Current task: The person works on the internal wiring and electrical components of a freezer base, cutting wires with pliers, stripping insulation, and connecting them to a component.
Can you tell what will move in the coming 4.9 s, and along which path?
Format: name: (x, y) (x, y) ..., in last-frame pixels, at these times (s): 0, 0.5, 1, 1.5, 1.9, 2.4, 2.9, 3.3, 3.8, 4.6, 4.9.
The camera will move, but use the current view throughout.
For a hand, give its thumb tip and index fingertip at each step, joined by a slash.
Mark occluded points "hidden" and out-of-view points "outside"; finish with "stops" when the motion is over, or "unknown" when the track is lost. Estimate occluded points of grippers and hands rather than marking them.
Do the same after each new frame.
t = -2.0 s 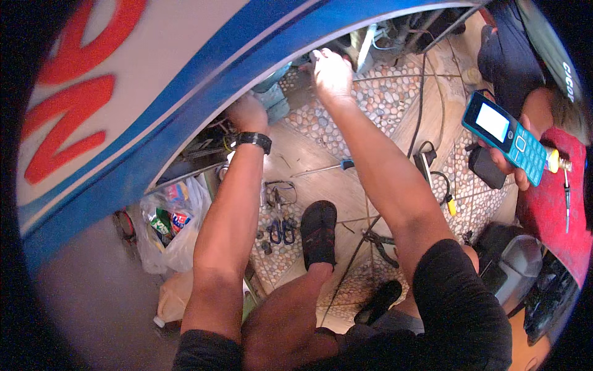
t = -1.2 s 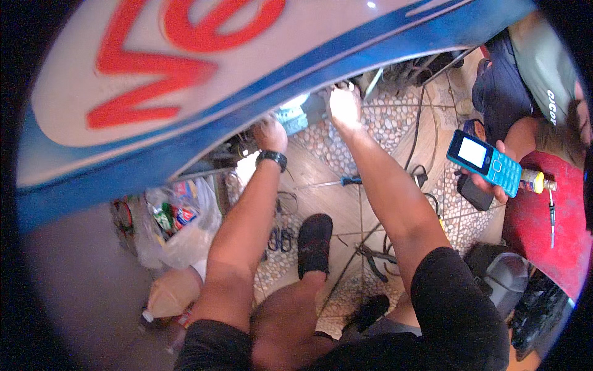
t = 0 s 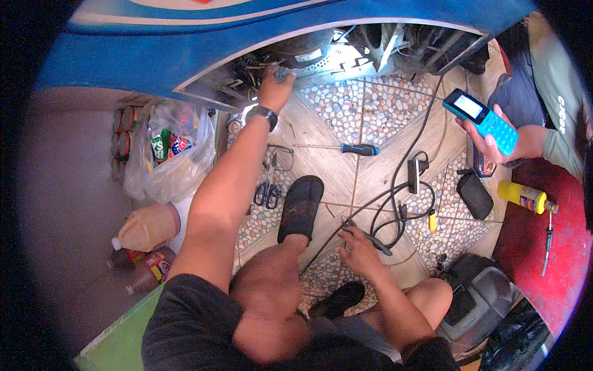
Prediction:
wire bundle with white connector: (281, 74) (263, 71) (256, 64) (253, 62) hidden hidden hidden hidden hidden hidden hidden
left hand: (288, 71)/(272, 64) (259, 61)/(259, 64) (252, 62)/(253, 65) (248, 65)/(254, 72) (310, 67)/(316, 50) (306, 23)/(297, 3) (291, 62)/(297, 32) (264, 51)/(265, 44) (265, 25)/(278, 13) (271, 30)/(279, 22) (277, 37)/(290, 31)
right hand: (338, 250)/(341, 235) (332, 259)/(335, 243) (340, 263)/(343, 249) (343, 268)/(348, 253) (343, 269)/(348, 253) (342, 268)/(347, 253) (343, 268)/(347, 252) (342, 266)/(347, 249) (339, 265)/(344, 249) (344, 159)/(341, 140) (306, 34)/(311, 30)

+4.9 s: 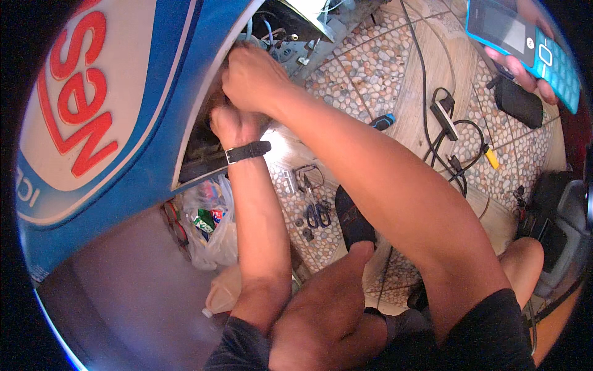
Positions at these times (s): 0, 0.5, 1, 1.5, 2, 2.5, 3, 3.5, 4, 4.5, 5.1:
left hand: (218, 87)/(225, 73) (224, 87)/(227, 78) (230, 83)/(232, 77) (233, 88)/(236, 79) (213, 131)/(206, 122) (191, 113)/(195, 98) (186, 126)/(195, 108) (182, 129)/(190, 111) (186, 124)/(192, 111) (192, 125)/(192, 113) (205, 117)/(205, 115)
right hand: (224, 75)/(230, 64) (211, 81)/(202, 80) (210, 76)/(199, 83) (214, 85)/(209, 84) (241, 34)/(247, 28) (212, 80)/(202, 81) (215, 86)/(201, 79) (203, 94)/(195, 75) (217, 69)/(213, 53) (226, 55)/(223, 47) (219, 62)/(208, 44)

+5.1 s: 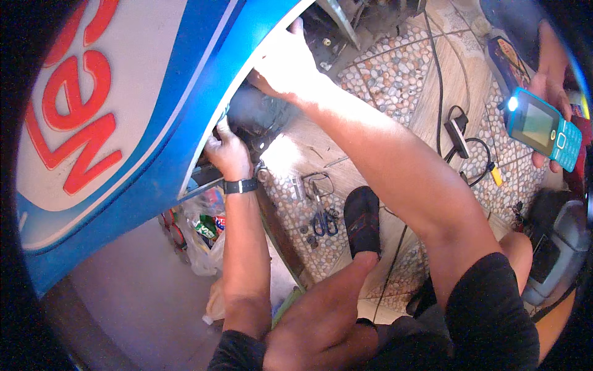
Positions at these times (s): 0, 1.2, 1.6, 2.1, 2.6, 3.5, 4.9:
green-handled pliers: hidden hidden hidden (430, 225) (430, 225) (423, 220) (299, 42)
left hand: (220, 114)/(218, 111) (236, 80)/(239, 66) (235, 71)/(242, 52) (238, 56)/(239, 34) (225, 57)/(228, 37) (212, 63)/(214, 52) (224, 76)/(227, 59)
right hand: (245, 56)/(235, 34) (245, 29)/(241, 10) (244, 39)/(244, 25) (351, 170)/(353, 145) (442, 228)/(441, 216) (433, 237)/(427, 225) (294, 71)/(285, 58)

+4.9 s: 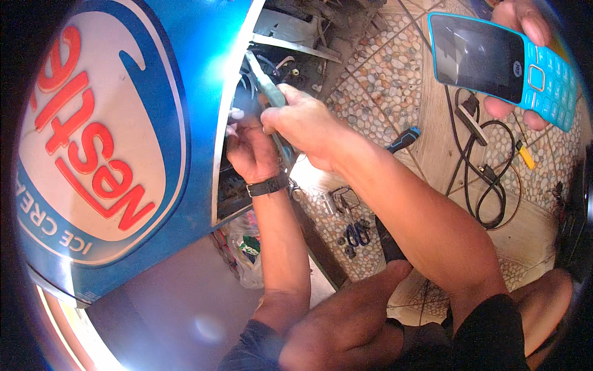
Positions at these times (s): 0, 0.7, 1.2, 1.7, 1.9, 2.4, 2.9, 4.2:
green-handled pliers: (266, 85) (277, 89) (272, 90) (273, 90) (277, 90) (277, 88) (272, 87) (441, 224)
left hand: (226, 127)/(224, 111) (223, 131)/(224, 109) (220, 133)/(220, 112) (223, 134)/(220, 112) (225, 133)/(220, 113) (226, 131)/(225, 112) (227, 126)/(233, 117) (325, 89)/(306, 67)
right hand: (263, 117)/(258, 105) (275, 123)/(269, 106) (271, 128)/(262, 106) (272, 126)/(266, 107) (275, 124)/(269, 106) (277, 123)/(268, 104) (269, 117)/(262, 100) (455, 253)/(452, 235)

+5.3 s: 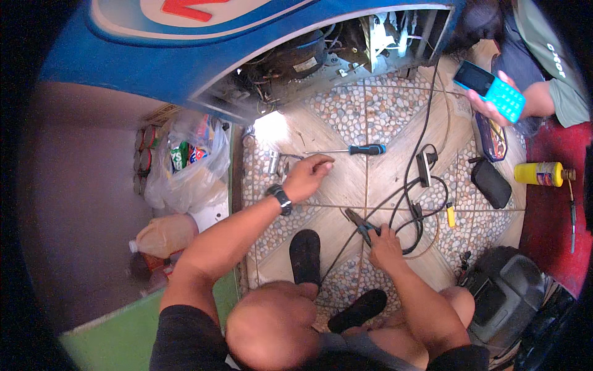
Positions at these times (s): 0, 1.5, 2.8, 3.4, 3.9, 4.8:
green-handled pliers: (361, 225) (371, 236) stops
left hand: (332, 163)/(331, 161) (259, 72)/(251, 67) (253, 79)/(258, 76) (251, 78)/(251, 76) (246, 76)/(249, 73) (252, 76)/(260, 73)
right hand: (374, 247)/(373, 233) (315, 58)/(321, 31) (365, 256)/(369, 238) (368, 262)/(372, 247) (366, 262)/(370, 246) (334, 34)/(330, 27)

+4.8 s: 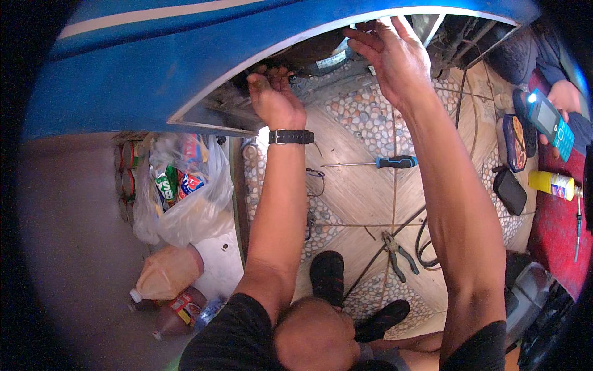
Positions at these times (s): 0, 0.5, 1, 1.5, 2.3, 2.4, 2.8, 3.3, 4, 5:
wire bundle with white connector: (271, 72) (268, 73) (270, 73) (275, 72) (274, 75) (273, 70) (277, 74) (272, 70) (255, 71) (260, 82)
left hand: (252, 74)/(261, 69) (250, 72)/(261, 67) (250, 72)/(264, 65) (253, 76)/(265, 65) (253, 73)/(268, 73) (257, 77)/(255, 74) (228, 68)/(259, 68) (224, 67)/(254, 70) (231, 61)/(246, 73) (316, 127)/(316, 122)
right hand: (378, 23)/(368, 12) (367, 19)/outside (348, 23)/(363, 17) (353, 24)/(363, 10) (355, 22)/(366, 10) (349, 22)/(358, 7) (337, 80)/(341, 59) (363, 226)/(364, 204) (363, 237)/(364, 214) (402, 264)/(404, 251)

